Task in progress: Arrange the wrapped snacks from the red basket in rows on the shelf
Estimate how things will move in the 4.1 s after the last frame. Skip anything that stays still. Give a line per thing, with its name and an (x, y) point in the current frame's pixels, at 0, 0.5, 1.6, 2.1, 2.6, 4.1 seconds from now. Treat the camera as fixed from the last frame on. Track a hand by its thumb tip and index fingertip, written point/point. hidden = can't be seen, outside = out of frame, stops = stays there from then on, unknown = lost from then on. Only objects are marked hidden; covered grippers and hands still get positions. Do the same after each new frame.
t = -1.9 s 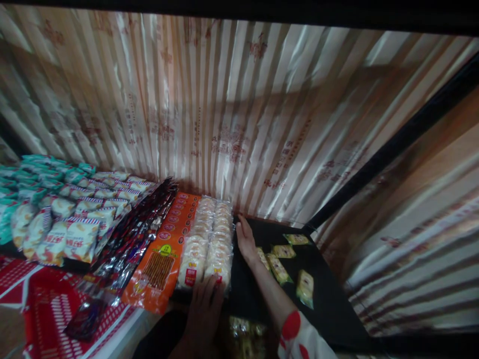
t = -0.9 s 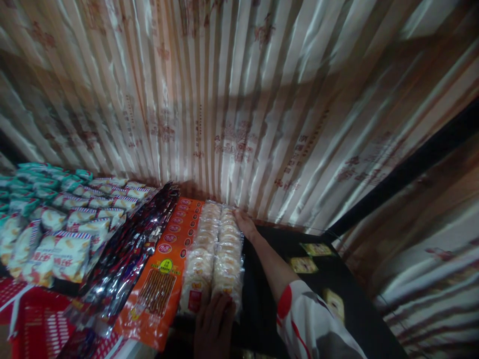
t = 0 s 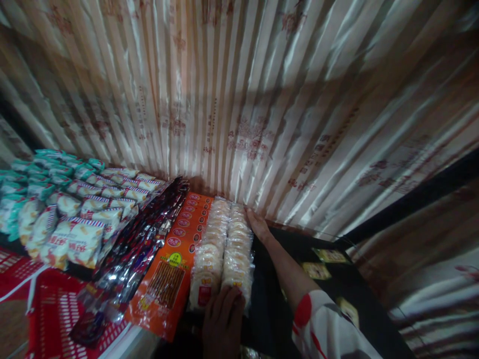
left hand: (240, 313)/(244, 300) (234, 317)/(241, 307) (206, 306)/(209, 286) (207, 307)/(208, 285) (208, 318)/(212, 295) outside
right hand: (248, 209)/(243, 209) (239, 227)/(234, 218) (206, 246)/(205, 234) (227, 235)/(225, 224) (245, 322)/(255, 295) outside

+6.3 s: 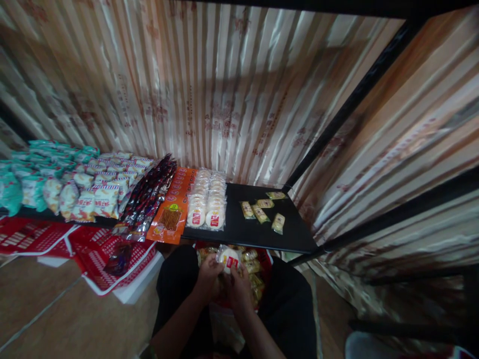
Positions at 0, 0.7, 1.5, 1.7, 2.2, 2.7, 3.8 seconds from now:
round white rice cracker packet with red label: (230, 259) (221, 259) (201, 233) (199, 227) (196, 223) (197, 220) (199, 217)
left hand: (225, 265)/(222, 259) (214, 260)/(218, 254) (197, 234)/(192, 223) (195, 235)/(191, 223) (198, 228)/(189, 216) (197, 227)/(191, 215) (198, 223)/(194, 211)

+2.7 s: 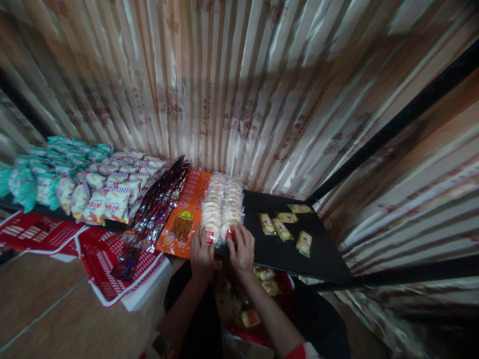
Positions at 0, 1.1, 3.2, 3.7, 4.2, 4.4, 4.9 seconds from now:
round white rice cracker packet with red label: hidden hidden (233, 291) (240, 287) (249, 290) (251, 288) (244, 284)
left hand: (211, 242)/(204, 227) (212, 237)/(207, 223) (233, 308)/(233, 288) (242, 303)/(239, 284) (244, 304)/(247, 285) (246, 296)/(249, 283) (238, 283)/(238, 277)
right hand: (230, 239)/(233, 226) (226, 229)/(234, 213) (244, 290)/(236, 282) (251, 283)/(245, 277) (258, 282)/(253, 278) (258, 277)/(252, 277) (256, 273)/(249, 281)

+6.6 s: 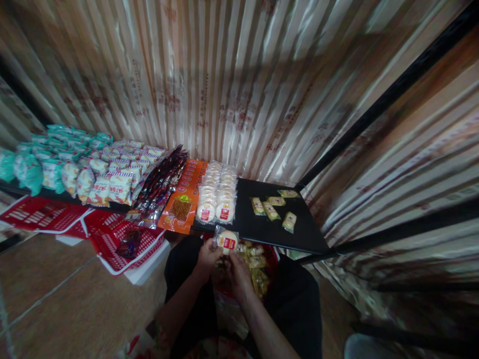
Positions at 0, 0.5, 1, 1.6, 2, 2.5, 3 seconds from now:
round white rice cracker packet with red label: (228, 241) (229, 245) (229, 227) (224, 219) stops
right hand: (232, 251)/(229, 251) (232, 245)/(233, 238) (233, 227)/(235, 228) (229, 218)/(232, 220) (229, 218)/(232, 218) (238, 215)/(236, 215) (238, 202)/(238, 200)

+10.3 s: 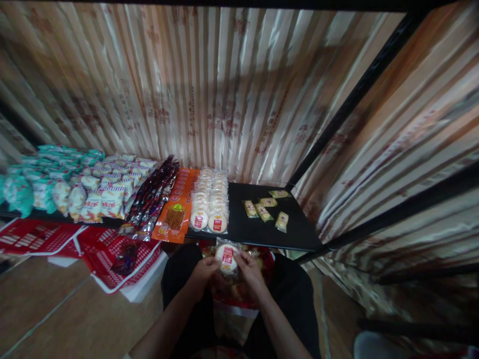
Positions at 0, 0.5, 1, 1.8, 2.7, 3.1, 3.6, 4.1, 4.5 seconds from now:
round white rice cracker packet with red label: (227, 257) (222, 264) (223, 268) (222, 264) (200, 233) (198, 232) (198, 225) (199, 222) (200, 219)
left hand: (224, 261)/(224, 265) (219, 265)/(215, 266) (219, 275)/(218, 271) (217, 265)/(219, 259) (204, 239)/(190, 227) (203, 234)/(189, 224) (203, 227)/(190, 217) (205, 223)/(192, 215) (205, 220)/(193, 212)
right hand: (234, 253)/(231, 253) (231, 266)/(228, 268) (228, 274)/(228, 256) (225, 271)/(223, 261) (206, 240)/(204, 236) (207, 241)/(204, 233) (217, 226)/(226, 211) stops

